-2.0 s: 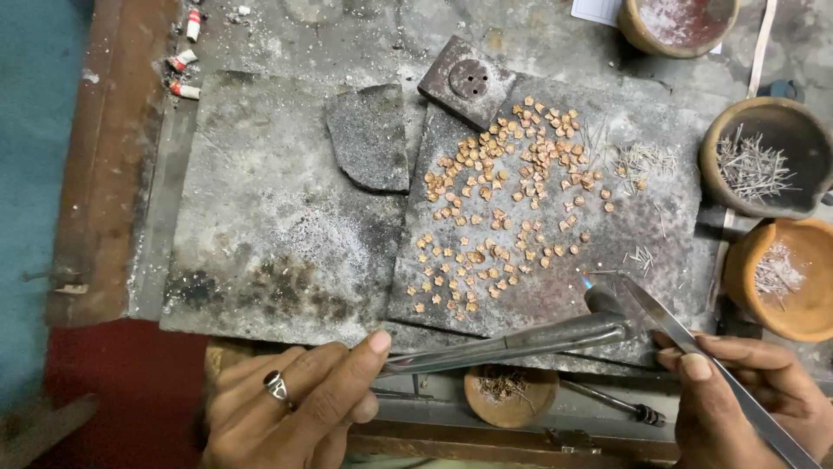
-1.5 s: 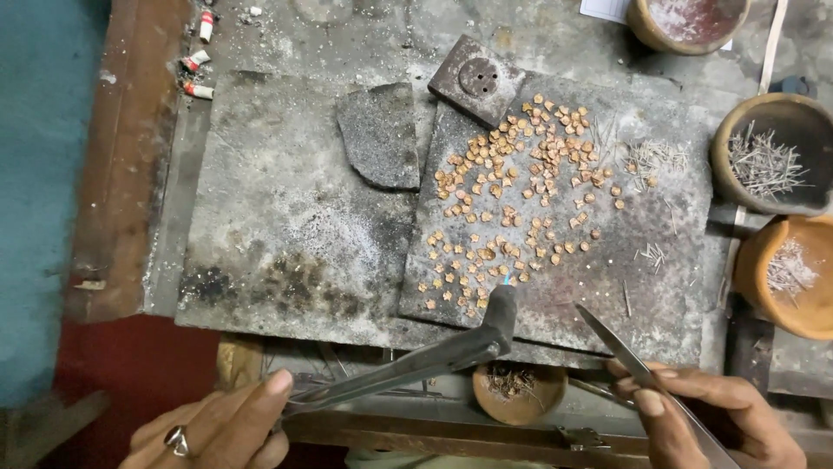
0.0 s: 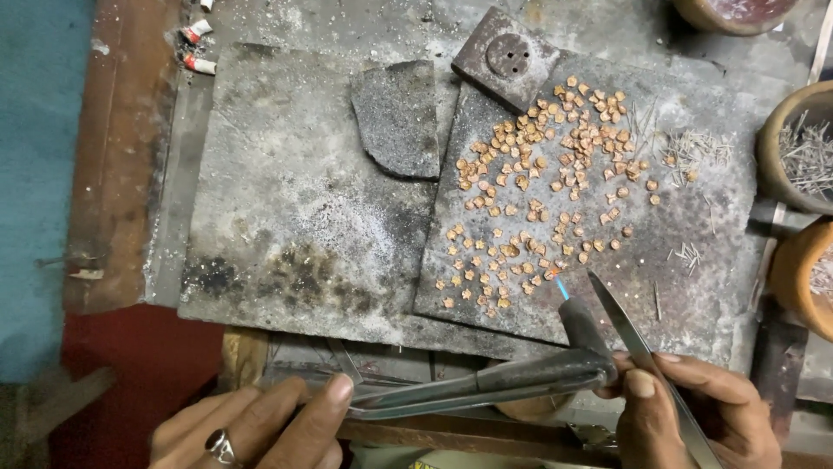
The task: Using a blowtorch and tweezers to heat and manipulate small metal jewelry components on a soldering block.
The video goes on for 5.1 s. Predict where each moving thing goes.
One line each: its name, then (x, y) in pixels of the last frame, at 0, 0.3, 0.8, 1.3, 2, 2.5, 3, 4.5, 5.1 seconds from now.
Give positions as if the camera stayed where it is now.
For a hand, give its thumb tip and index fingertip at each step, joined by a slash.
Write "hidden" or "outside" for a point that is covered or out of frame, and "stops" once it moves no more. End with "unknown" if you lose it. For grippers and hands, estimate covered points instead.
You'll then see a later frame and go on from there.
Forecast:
gas blowtorch: (508, 380) (508, 379) (508, 374) (509, 372) (468, 353) (465, 348) (459, 349) (584, 381) (600, 379)
long steel tweezers: (653, 371) (653, 372) (652, 371) (652, 370) (651, 368) (733, 436) (760, 412) (779, 404) (775, 399)
left hand: (325, 419)/(338, 380) (324, 413)/(338, 381) (331, 408)/(342, 372) (333, 411)/(345, 369) (288, 401)/(277, 352) (320, 410)/(301, 326) (316, 412)/(312, 328) (399, 364)/(425, 339) (408, 365)/(438, 339)
right hand: (640, 369)/(662, 363) (640, 369)/(661, 364) (638, 364)/(661, 362) (641, 364)/(659, 361) (640, 363)/(656, 359) outside/(747, 439) (716, 397)/(731, 380) (757, 397)/(770, 387) (756, 393)/(768, 383)

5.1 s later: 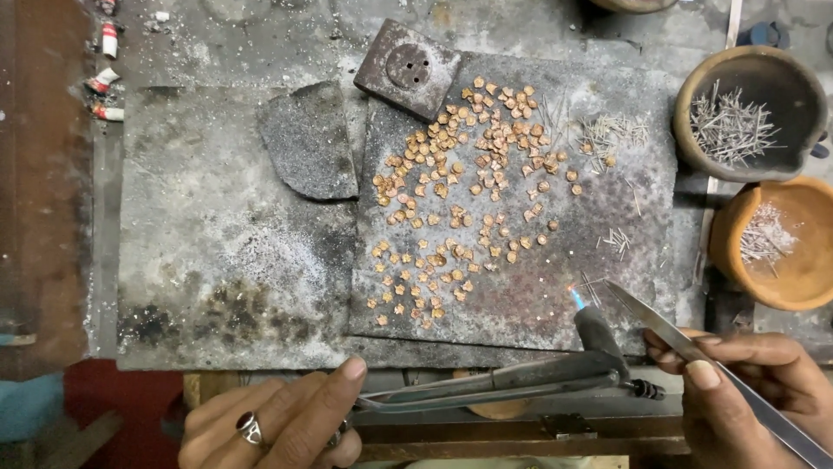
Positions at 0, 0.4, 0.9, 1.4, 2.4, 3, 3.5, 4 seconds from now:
gas blowtorch: (521, 380) (519, 377) (520, 377) (518, 382) (403, 357) (404, 349) (401, 349) (391, 354)
long steel tweezers: (716, 371) (715, 368) (714, 369) (716, 368) (637, 366) (622, 371) (620, 367) (616, 365)
left hand: (334, 390)/(352, 363) (342, 391)/(355, 363) (328, 386)/(353, 363) (314, 393)/(348, 366) (249, 406)/(229, 359) (245, 409)/(229, 364) (231, 405)/(214, 360) (239, 408)/(216, 368)
right hand: (697, 367)/(710, 356) (698, 362)/(708, 353) (695, 361)/(708, 353) (696, 363)/(708, 352) (612, 354)/(625, 359) (597, 360)/(607, 360) (595, 360)/(612, 355) (589, 358)/(603, 354)

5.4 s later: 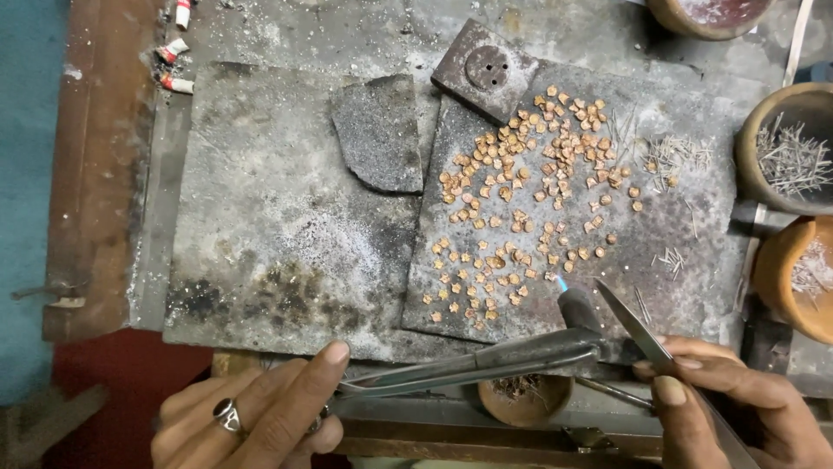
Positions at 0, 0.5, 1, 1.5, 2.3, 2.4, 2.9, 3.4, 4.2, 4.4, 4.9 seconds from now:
gas blowtorch: (501, 361) (501, 362) (501, 361) (503, 360) (359, 313) (320, 294) (297, 307) (327, 312) (339, 313) (339, 313) (344, 327)
long steel tweezers: (677, 375) (674, 374) (674, 374) (673, 374) (675, 374) (696, 399) (734, 436) (762, 428) (805, 299) (809, 246) (767, 311)
left hand: (327, 388)/(334, 349) (324, 388)/(333, 351) (324, 378)/(334, 349) (329, 382)/(336, 350) (247, 414)/(197, 333) (224, 396)/(174, 334) (166, 350)/(190, 396) (207, 382)/(191, 351) (222, 380)/(200, 346) stops
right hand: (670, 379)/(684, 372) (672, 378)/(683, 369) (666, 380)/(682, 369) (666, 380)/(681, 368) (674, 384)/(685, 375) (687, 408)/(695, 396) (710, 442)/(735, 423) (727, 408)/(748, 408) (768, 312)/(796, 270) (779, 257)/(792, 223) (736, 318)/(728, 282)

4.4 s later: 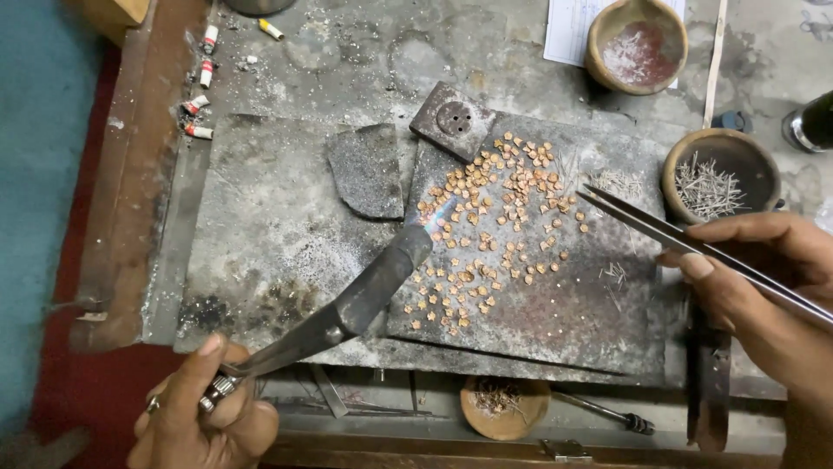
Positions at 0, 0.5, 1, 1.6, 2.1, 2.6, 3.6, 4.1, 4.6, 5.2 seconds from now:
gas blowtorch: (332, 323) (336, 336) (347, 339) (356, 339) (360, 335) (362, 339) (382, 332) (382, 330) (388, 331) (396, 330)
long steel tweezers: (709, 257) (687, 312) (664, 358) (669, 365) (655, 390) (642, 380) (628, 405) (666, 403) (648, 379) (659, 379)
left hand: (235, 380)/(210, 347) (230, 379)/(213, 346) (233, 376)/(223, 344) (245, 374)/(227, 342) (242, 379)/(232, 342) (254, 380)/(235, 342) (245, 390)/(232, 346) (246, 385)/(237, 342) stops
right hand: (688, 266)/(696, 239) (663, 319)/(657, 290) (652, 370)/(640, 331) (666, 391)/(649, 352) (646, 409)/(637, 378) (634, 404)/(633, 366) (626, 419)/(618, 383) (668, 425)/(666, 393) (629, 383)/(636, 356) (659, 405)/(657, 374)

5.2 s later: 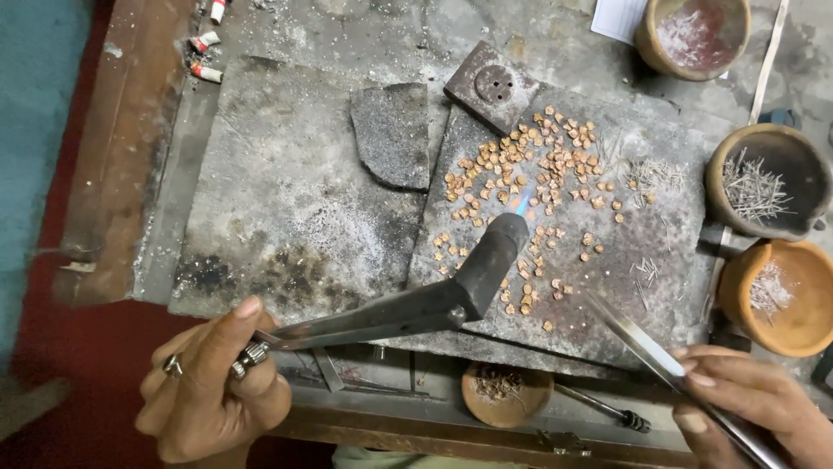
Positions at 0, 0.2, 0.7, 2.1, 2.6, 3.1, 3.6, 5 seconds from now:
gas blowtorch: (419, 307) (421, 308) (432, 311) (411, 302) (404, 298) (411, 308) (417, 301) (440, 299)
long steel tweezers: (683, 380) (678, 388) (646, 392) (706, 384) (731, 328) (700, 376) (715, 354) (662, 363)
right hand: (680, 407)/(683, 376) (672, 395)/(673, 367) (660, 424)/(648, 401) (699, 391)/(700, 366) (721, 327)/(734, 308) (692, 395)/(693, 352) (692, 350)/(703, 325) (668, 372)/(678, 348)

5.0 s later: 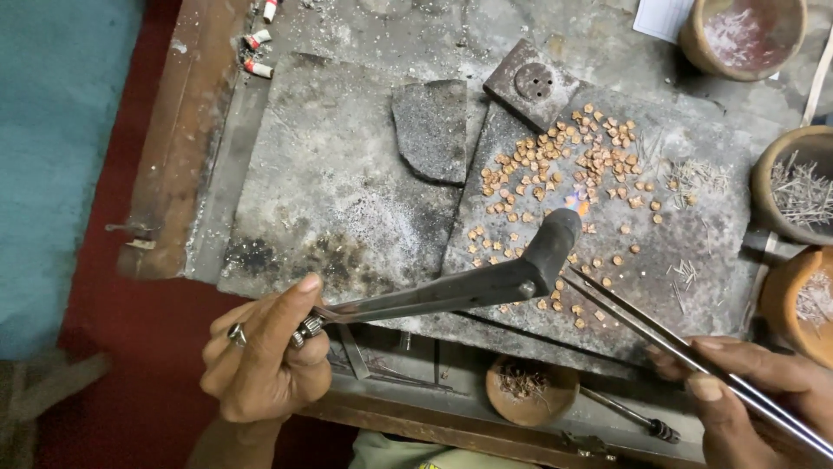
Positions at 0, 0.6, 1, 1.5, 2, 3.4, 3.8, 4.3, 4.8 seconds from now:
gas blowtorch: (475, 288) (474, 283) (468, 282) (465, 281) (468, 281) (416, 328) (481, 328) (560, 332) (572, 324)
long steel tweezers: (696, 365) (694, 349) (715, 366) (719, 363) (715, 373) (802, 413) (792, 421) (766, 399) (748, 388)
left hand: (315, 334)/(301, 287) (316, 330)/(303, 286) (313, 326)/(305, 283) (312, 331)/(302, 287) (315, 327)/(305, 284) (302, 297)/(326, 328) (350, 327)/(359, 291) (409, 327)/(422, 293) (421, 312)/(436, 288)
right hand: (703, 373)/(714, 351) (660, 330)/(660, 312) (732, 365)/(726, 352) (733, 370)/(735, 352) (733, 380)/(722, 360) (789, 397)/(813, 400) (777, 423)/(759, 407) (736, 385)/(752, 383) (725, 384)/(743, 378)

